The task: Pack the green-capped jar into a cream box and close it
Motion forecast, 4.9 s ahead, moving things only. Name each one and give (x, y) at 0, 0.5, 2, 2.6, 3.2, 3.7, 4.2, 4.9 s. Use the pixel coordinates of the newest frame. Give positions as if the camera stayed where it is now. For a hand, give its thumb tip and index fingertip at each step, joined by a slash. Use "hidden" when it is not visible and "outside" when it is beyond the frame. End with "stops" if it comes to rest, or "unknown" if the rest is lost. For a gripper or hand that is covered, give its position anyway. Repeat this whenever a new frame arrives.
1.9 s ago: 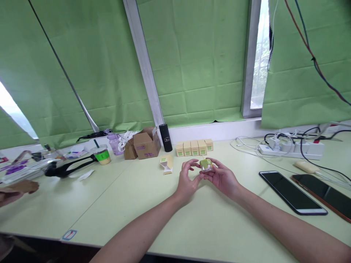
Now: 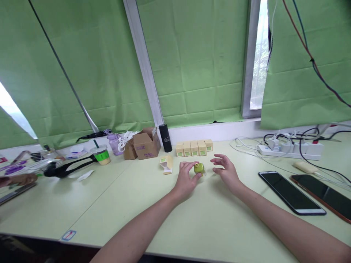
green-capped jar: (200, 169) (201, 176) stops
small cream cardboard box: (167, 164) (167, 164) (171, 156) (205, 158) (208, 157) (204, 168) (201, 171) (190, 156)
left hand: (200, 175)/(200, 164) (202, 181)/(203, 170) (172, 161)/(171, 153) (200, 170)/(203, 166) (196, 169)/(192, 155) (196, 171)/(194, 158) (199, 175)/(194, 164) (194, 166)/(185, 153)
right hand: (213, 168)/(215, 157) (213, 169)/(214, 158) (213, 166)/(213, 159) (203, 166)/(201, 163) (207, 165)/(210, 159) (210, 172)/(206, 158) (213, 170)/(210, 156) (211, 170)/(209, 157)

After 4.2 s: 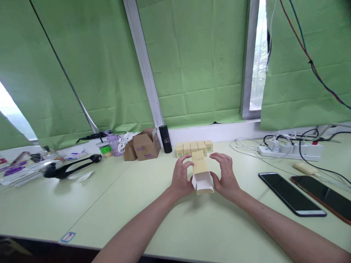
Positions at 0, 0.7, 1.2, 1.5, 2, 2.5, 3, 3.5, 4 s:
small cream cardboard box: (201, 172) (191, 157) (198, 164) (198, 164) stops
left hand: (200, 176)/(194, 165) (194, 167)/(185, 154) (195, 165)/(187, 158) (195, 165)/(188, 159) (195, 164)/(189, 160) (198, 171)/(194, 160) (200, 171)/(196, 164) stops
right hand: (213, 171)/(210, 157) (212, 171)/(210, 158) (209, 175)/(205, 161) (210, 176)/(203, 162) (210, 175)/(201, 164) (209, 169)/(205, 159) stops

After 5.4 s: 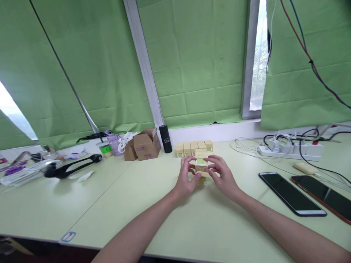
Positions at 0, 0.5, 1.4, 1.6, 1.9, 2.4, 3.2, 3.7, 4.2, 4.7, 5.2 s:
small cream cardboard box: (201, 162) (200, 162) (200, 162) (200, 162) (200, 161) (200, 161) (200, 161) (200, 160) (198, 158) (195, 158) (190, 158)
left hand: (201, 172)/(197, 161) (199, 170)/(196, 162) (198, 169)/(195, 163) (199, 169)/(196, 163) (200, 171)/(195, 163) (201, 172)/(195, 163) (200, 170)/(195, 163) (199, 169)/(195, 164) (199, 171)/(195, 159) (196, 167)/(190, 155) (192, 162)/(187, 157)
right hand: (207, 168)/(204, 160) (208, 169)/(203, 161) (206, 171)/(203, 163) (206, 171)/(203, 163) (207, 171)/(203, 163) (205, 172)/(203, 163) (205, 170)/(202, 164) (205, 170)/(202, 165) (204, 172)/(200, 162) (203, 178)/(201, 160) (204, 179)/(197, 167)

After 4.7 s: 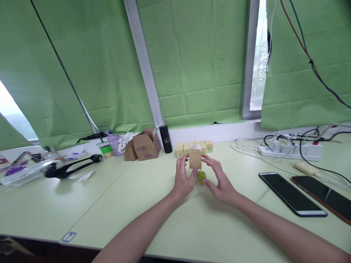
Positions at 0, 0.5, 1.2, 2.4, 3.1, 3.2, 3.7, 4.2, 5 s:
green-capped jar: (201, 178) (201, 178) (210, 170) (211, 170) (214, 162) (215, 157) (207, 160) (207, 162) (204, 172)
small cream cardboard box: (195, 159) (190, 159) (198, 173) (200, 175) (201, 175) (201, 176) (205, 181) stops
left hand: (196, 167)/(190, 156) (192, 162)/(188, 157) (197, 176)/(194, 165) (190, 174)/(193, 162) (191, 175)/(193, 163) (191, 175)/(194, 163) (195, 178)/(198, 165) stops
right hand: (203, 178)/(201, 160) (205, 179)/(198, 168) (215, 173)/(210, 166) (215, 173)/(211, 167) (215, 165)/(214, 159) (216, 161)/(216, 154) (211, 163)/(209, 154) (211, 166)/(207, 158) (209, 175)/(205, 169)

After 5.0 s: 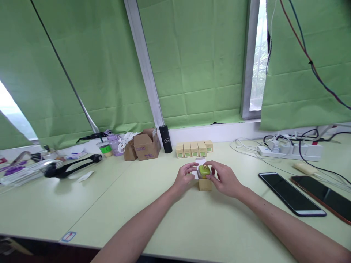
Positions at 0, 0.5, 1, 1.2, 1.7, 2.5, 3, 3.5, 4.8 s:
left hand: (195, 178)/(199, 166) (195, 178)/(198, 166) (195, 178)/(198, 166) (195, 178)/(199, 166) (195, 178)/(199, 166) (193, 174)/(198, 165) (196, 174)/(198, 166) (201, 171)/(198, 167) (203, 173)/(197, 167)
right hand: (209, 175)/(205, 169) (208, 178)/(204, 173) (207, 170)/(204, 173) (206, 171)/(204, 173) (205, 170)/(204, 174) (214, 170)/(210, 164) (214, 172)/(210, 164) stops

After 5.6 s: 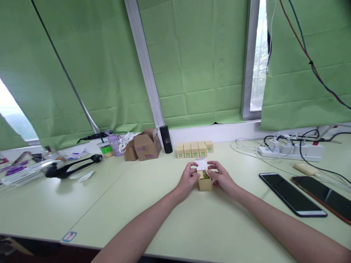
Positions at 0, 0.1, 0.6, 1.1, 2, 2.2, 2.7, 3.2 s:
right hand: (206, 171)/(208, 165) (206, 172)/(207, 165) (206, 172)/(207, 165) (205, 172)/(206, 165) (206, 172)/(206, 166) (208, 172)/(206, 166) (207, 170)/(207, 168) (209, 174)/(206, 174)

